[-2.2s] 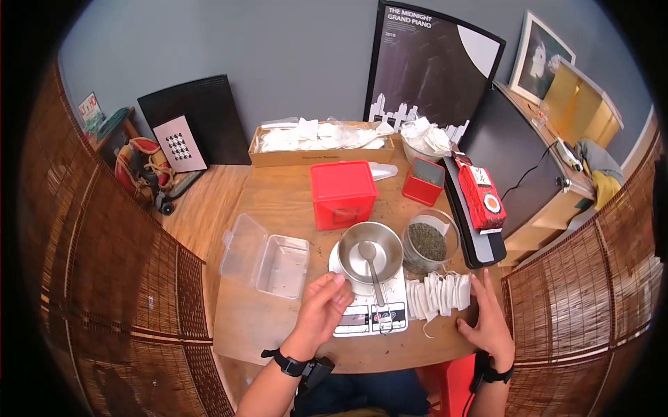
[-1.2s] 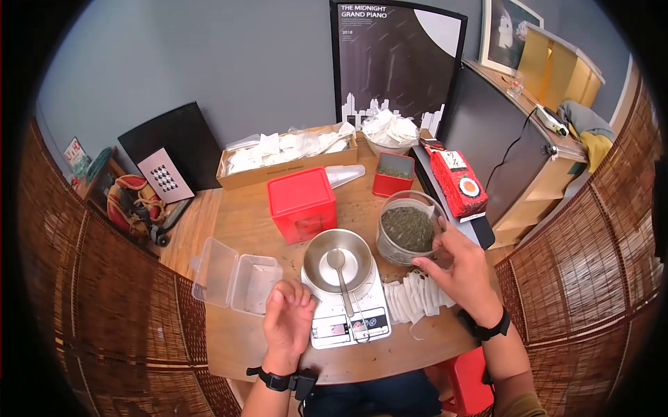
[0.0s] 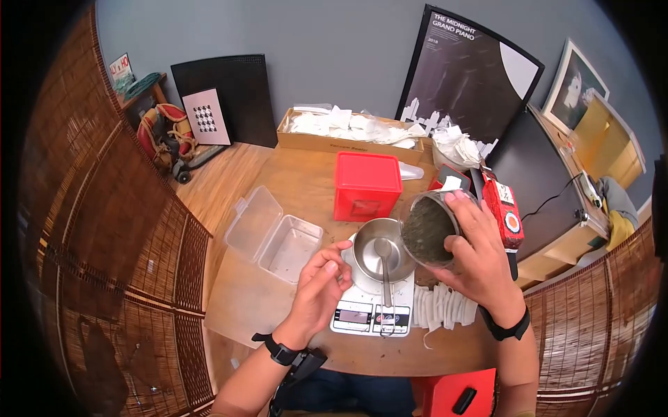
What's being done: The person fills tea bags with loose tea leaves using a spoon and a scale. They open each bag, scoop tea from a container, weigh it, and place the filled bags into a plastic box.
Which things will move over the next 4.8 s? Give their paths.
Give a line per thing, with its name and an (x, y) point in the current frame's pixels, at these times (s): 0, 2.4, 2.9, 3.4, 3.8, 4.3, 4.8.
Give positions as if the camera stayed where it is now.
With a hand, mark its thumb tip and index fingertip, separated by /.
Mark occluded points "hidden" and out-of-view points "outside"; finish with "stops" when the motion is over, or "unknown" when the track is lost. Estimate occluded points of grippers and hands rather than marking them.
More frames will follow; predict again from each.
clear round plastic tea jar: (435, 226) (424, 210) (424, 217) (427, 215) (427, 215) (427, 216) (427, 220)
right hand: (437, 266)/(455, 249) (431, 249)/(438, 250) (430, 251)/(436, 253) (432, 250)/(438, 251) (433, 251)/(439, 253) stops

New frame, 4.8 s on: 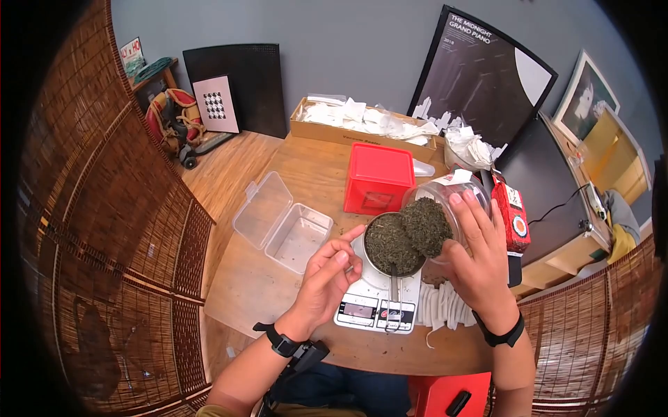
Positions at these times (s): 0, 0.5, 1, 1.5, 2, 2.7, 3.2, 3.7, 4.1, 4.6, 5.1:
clear round plastic tea jar: (439, 217) (440, 219) (465, 233) (460, 236) stops
metal spoon: (395, 286) (395, 286) (395, 286) (395, 286) (395, 276) (424, 254) (420, 223) (433, 239) (429, 241) (434, 248) (402, 247)
right hand: (447, 248)/(456, 251) (442, 259)/(461, 250) (460, 255)/(492, 250) (458, 259)/(484, 254) (393, 311)/(390, 286) (454, 255)/(451, 247) (461, 218)/(455, 218) (469, 233)/(467, 240) (466, 241)/(461, 249) (466, 265)/(465, 260) (412, 299)/(418, 280)

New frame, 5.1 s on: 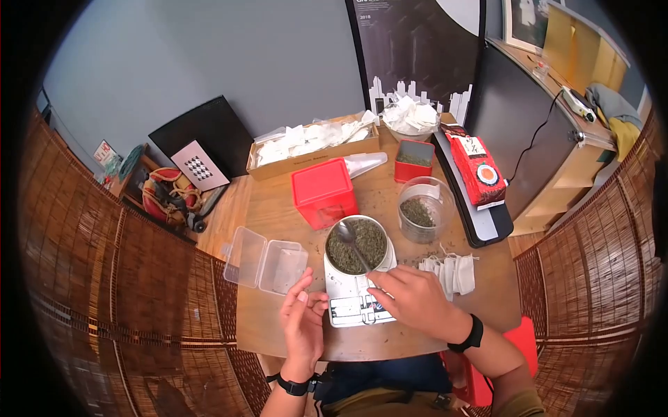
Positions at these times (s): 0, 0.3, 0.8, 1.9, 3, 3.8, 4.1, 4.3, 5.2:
white drawstring tea bag: hidden hidden (467, 273) (313, 289) (315, 304) (319, 328) (316, 322) (317, 320) (331, 297)
left hand: (301, 293)/(311, 274) (301, 296)/(305, 288) (324, 303)/(323, 300) (328, 312)/(325, 301) (323, 322)/(314, 322) (306, 333)/(299, 309) (338, 349)/(322, 336) (331, 340)/(320, 326) (330, 308)/(327, 297)
right hand: (374, 293)/(372, 275) (388, 299)/(390, 276) (474, 271)/(477, 255) (344, 320)/(326, 300) (331, 319)/(323, 308) (335, 330)/(335, 323) (332, 333)/(337, 330) (330, 334)/(337, 329) (335, 302)/(341, 296)

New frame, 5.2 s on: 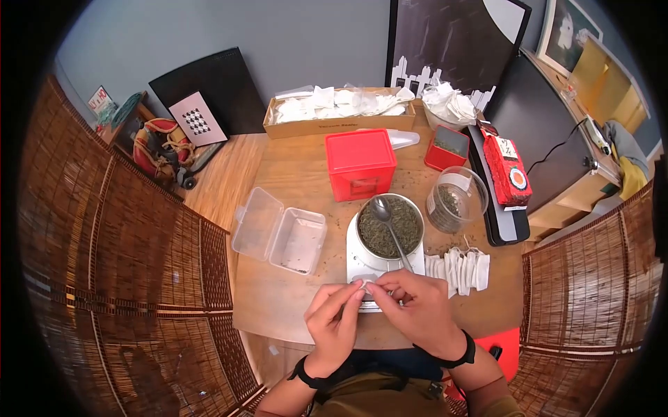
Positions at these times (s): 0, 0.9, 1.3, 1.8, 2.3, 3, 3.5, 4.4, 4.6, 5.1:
metal spoon: (392, 232) (404, 229) (451, 230) (442, 225) (440, 225) (438, 221) (438, 223) (440, 227) (441, 225) (444, 222)
white drawstring tea bag: (364, 283) (352, 249) (362, 233) (366, 231) (375, 225) (387, 237) (381, 237) (384, 243) (383, 242) (386, 247)
left hand: (359, 294)/(358, 281) (337, 255)/(338, 247) (341, 240)/(344, 229) (349, 234)/(354, 223) (361, 229)/(364, 220) (375, 229)/(384, 221) (366, 225)/(377, 219) (357, 244)/(378, 237) (369, 246)/(379, 238) (377, 255)/(376, 248)
right hand: (373, 289)/(379, 282) (431, 256)/(435, 250) (474, 239)/(476, 231) (465, 227)/(454, 221) (472, 221)/(456, 219) (476, 218)/(461, 215) (476, 220)/(461, 217) (473, 223)/(458, 220) unknown

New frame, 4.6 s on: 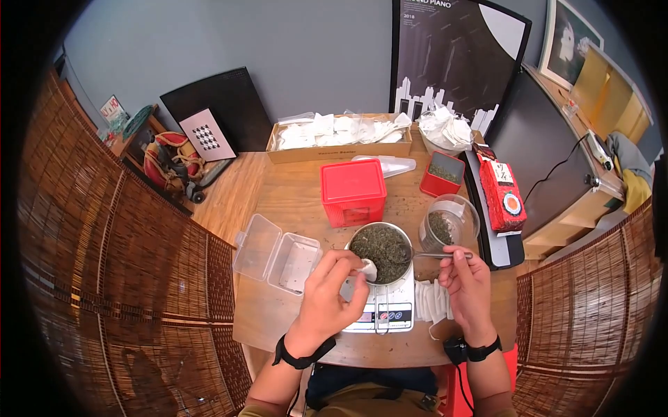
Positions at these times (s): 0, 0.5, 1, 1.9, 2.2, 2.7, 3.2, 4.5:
metal spoon: (428, 254) (430, 251) (401, 251) stops
white drawstring tea bag: (367, 270) (370, 275) (369, 273) (381, 288) (382, 290) (389, 294) (390, 313) (377, 283)
left hand: (354, 273)/(363, 266) (361, 282)/(361, 276) (356, 282)/(362, 272) (365, 289)/(364, 285) (371, 302)/(374, 291) (374, 304)/(375, 297) (370, 319)/(384, 309) (359, 298)/(367, 263)

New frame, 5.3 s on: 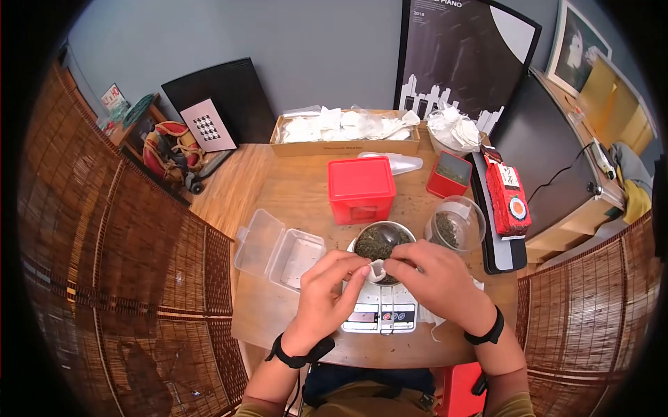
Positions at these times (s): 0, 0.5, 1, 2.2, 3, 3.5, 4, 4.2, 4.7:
metal spoon: (390, 239) (410, 258) (435, 251) (435, 246) (435, 240) (432, 242) (433, 244) (430, 245) (443, 235)
left hand: (362, 269)/(366, 261) (356, 266)/(361, 261) (360, 270)/(365, 265) (371, 258)/(373, 250) stops
right hand: (401, 279)/(394, 270) (420, 292)/(422, 269) (448, 262)/(450, 254) (464, 237)/(454, 241) (457, 234)/(453, 234) (453, 249)/(451, 244) (449, 241)/(444, 239) (453, 238)/(446, 239) (471, 225)/(462, 228)

